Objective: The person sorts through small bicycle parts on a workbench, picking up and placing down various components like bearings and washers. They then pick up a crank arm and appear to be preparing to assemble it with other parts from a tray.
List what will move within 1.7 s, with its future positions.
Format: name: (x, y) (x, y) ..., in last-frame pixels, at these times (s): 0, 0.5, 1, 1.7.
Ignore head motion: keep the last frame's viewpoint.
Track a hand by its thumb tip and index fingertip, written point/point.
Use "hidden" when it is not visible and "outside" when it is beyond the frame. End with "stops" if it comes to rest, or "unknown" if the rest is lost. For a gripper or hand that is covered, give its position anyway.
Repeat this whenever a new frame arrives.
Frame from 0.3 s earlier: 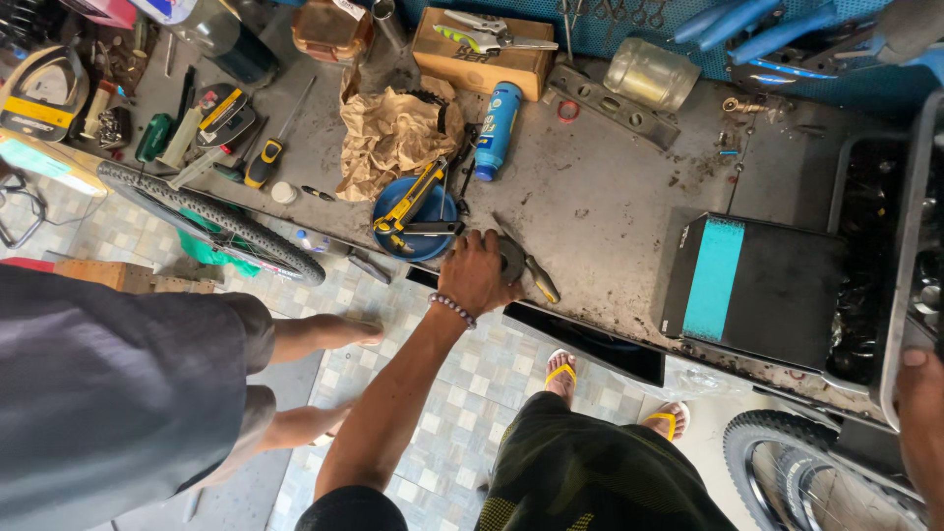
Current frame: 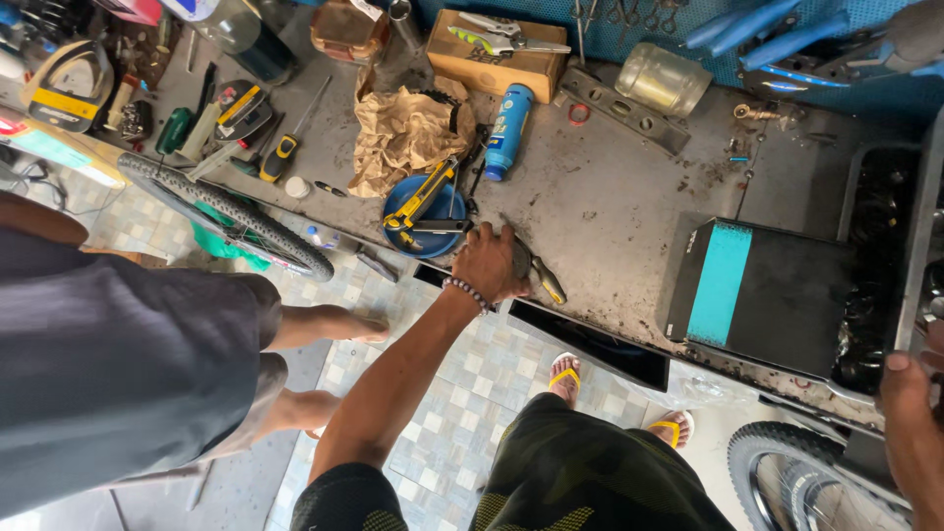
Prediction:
round black container: (512, 261) (475, 223) (583, 272) (548, 253)
yellow and black handled pointed tool: (540, 270) (478, 180) (624, 262) (622, 256)
metal parts tray: (925, 265) (914, 305) (914, 305) hidden
left hand: (527, 290)/(504, 233) (463, 186)/(504, 222) (600, 265)/(586, 259) (560, 282)/(547, 228)
right hand: (890, 362)/(924, 358) (848, 368)/(884, 350) (621, 304)/(644, 249) (631, 272)/(646, 254)

